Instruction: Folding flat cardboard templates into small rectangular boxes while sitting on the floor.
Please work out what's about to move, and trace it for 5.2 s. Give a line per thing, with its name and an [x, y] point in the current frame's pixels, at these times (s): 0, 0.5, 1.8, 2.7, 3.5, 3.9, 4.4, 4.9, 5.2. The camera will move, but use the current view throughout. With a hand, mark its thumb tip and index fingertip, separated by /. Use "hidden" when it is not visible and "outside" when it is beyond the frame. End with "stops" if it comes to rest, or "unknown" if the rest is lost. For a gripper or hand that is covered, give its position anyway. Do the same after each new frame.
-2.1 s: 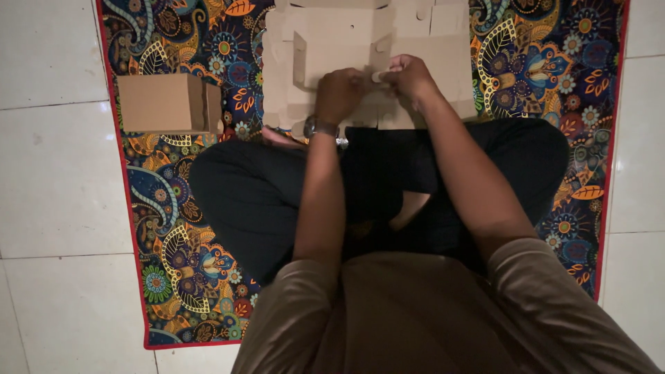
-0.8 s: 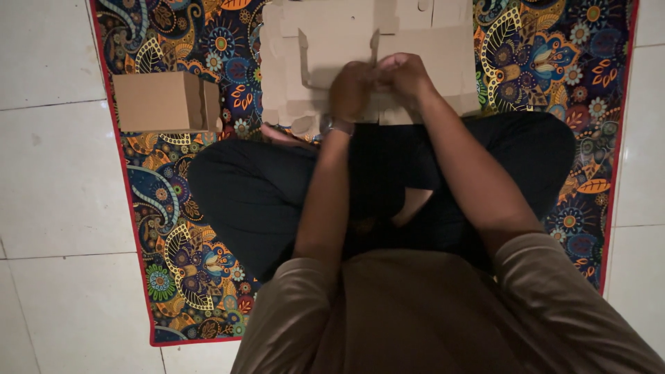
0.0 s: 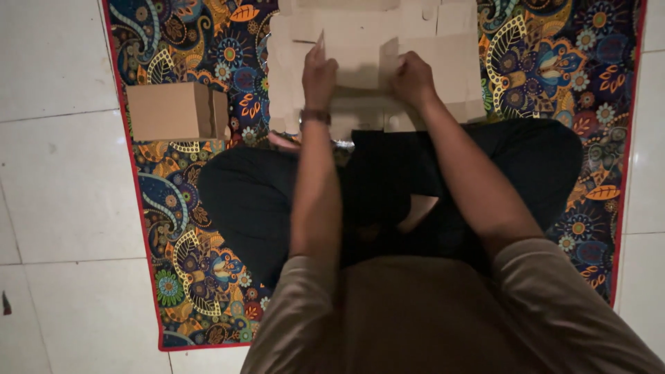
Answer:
folding cardboard box template: [355, 60] [420, 57] [401, 71] [403, 72] [408, 83] [401, 91] [371, 71] [381, 72] [374, 66]
left hand: [329, 63]/[322, 37] [406, 90]/[417, 72] [352, 77]/[359, 83] [355, 77]/[363, 83] [361, 75]/[364, 78] [365, 83]/[359, 69] [343, 92]/[350, 93] [362, 91]/[358, 82] [358, 74]/[349, 86]
right hand: [399, 72]/[399, 62] outside [369, 73]/[366, 76] [366, 73]/[365, 81] [363, 74]/[366, 80] [373, 79]/[380, 70] [391, 52]/[389, 54] [402, 58]/[413, 53] [400, 54]/[409, 43]

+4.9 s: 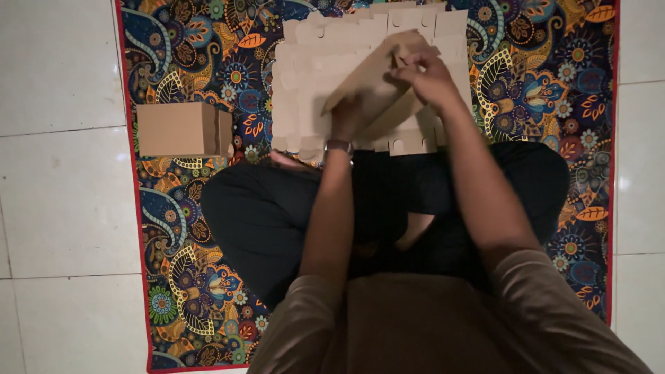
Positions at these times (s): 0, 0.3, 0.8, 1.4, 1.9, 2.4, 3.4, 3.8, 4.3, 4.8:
folding cardboard box template: [378, 85] [371, 79] [315, 69] [321, 59] [335, 75] [335, 76] [337, 77] [337, 76] [342, 75] [358, 81]
left hand: [361, 104]/[357, 96] [355, 86]/[348, 98] [344, 56]/[342, 58] [353, 72]/[351, 58] [368, 87]/[374, 85] [366, 85]/[372, 83] [368, 86]/[369, 79] [368, 89]/[370, 83] [369, 95]/[380, 87] [323, 76]/[291, 68]
right hand: [398, 71]/[408, 67] [396, 68]/[404, 58] [354, 110]/[359, 78] [372, 89]/[370, 71] [370, 89]/[370, 96] [378, 86]/[376, 93] [375, 87]/[374, 94] [381, 86]/[380, 91] [371, 87]/[377, 94] [404, 78]/[397, 83]

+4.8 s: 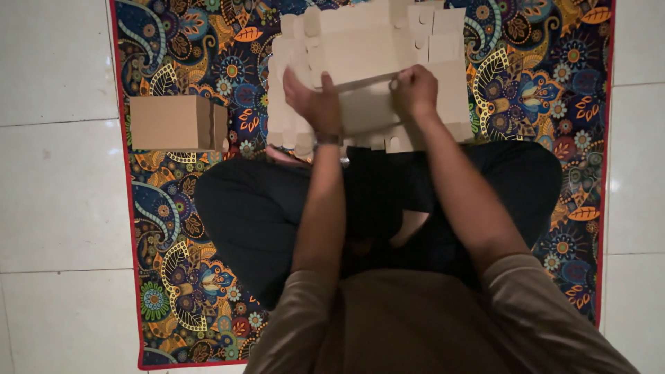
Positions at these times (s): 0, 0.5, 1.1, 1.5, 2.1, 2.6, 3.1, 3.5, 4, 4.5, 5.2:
folding cardboard box template: [359, 79] [384, 83] [389, 82] [387, 83] [391, 81] [392, 82] [397, 77] [413, 73] [418, 74] [367, 74] [345, 82]
left hand: [325, 73]/[292, 65] [354, 70]/[357, 58] [366, 60]/[369, 46] [371, 59]/[373, 46] [376, 58]/[376, 52] [377, 60]/[377, 53] [388, 65]/[386, 55] [387, 65]/[374, 43] [390, 67]/[384, 43] [320, 58]/[311, 42] [392, 66]/[382, 67]
right hand: [406, 78]/[398, 82] [394, 56]/[397, 71] [401, 53]/[400, 55] [388, 61]/[385, 59] [389, 60]/[385, 55] [389, 62]/[387, 61] [386, 64]/[382, 62] [387, 64]/[382, 60] [388, 68]/[382, 73] [406, 56]/[411, 46] [399, 61]/[399, 52]

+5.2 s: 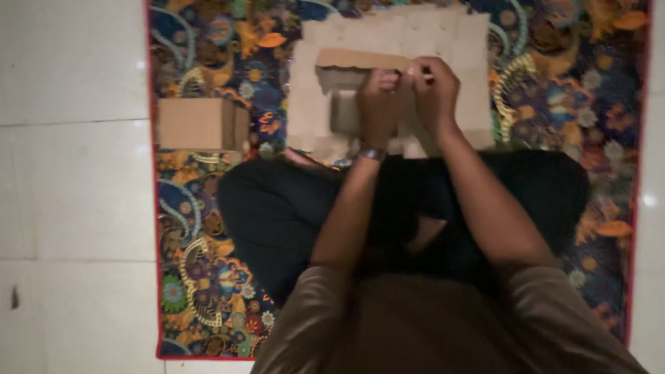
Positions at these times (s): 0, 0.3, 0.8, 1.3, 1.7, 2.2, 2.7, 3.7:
folding cardboard box template: [359, 89] [353, 84] [358, 78] [357, 75] [356, 72] [358, 78] [385, 77] [389, 105]
left hand: [407, 75]/[397, 75] [385, 79]/[387, 72] [395, 78]/[398, 76] [395, 75]/[402, 68] [397, 79]/[395, 66] [399, 80]/[399, 64] [361, 84]/[356, 72] [344, 95]/[354, 84]
right hand: [414, 70]/[414, 61] [411, 67]/[410, 64] [403, 73]/[403, 72] [403, 70]/[402, 73] [401, 75]/[400, 66] [401, 75]/[402, 70] [427, 59]/[434, 49] [437, 92]/[423, 75]

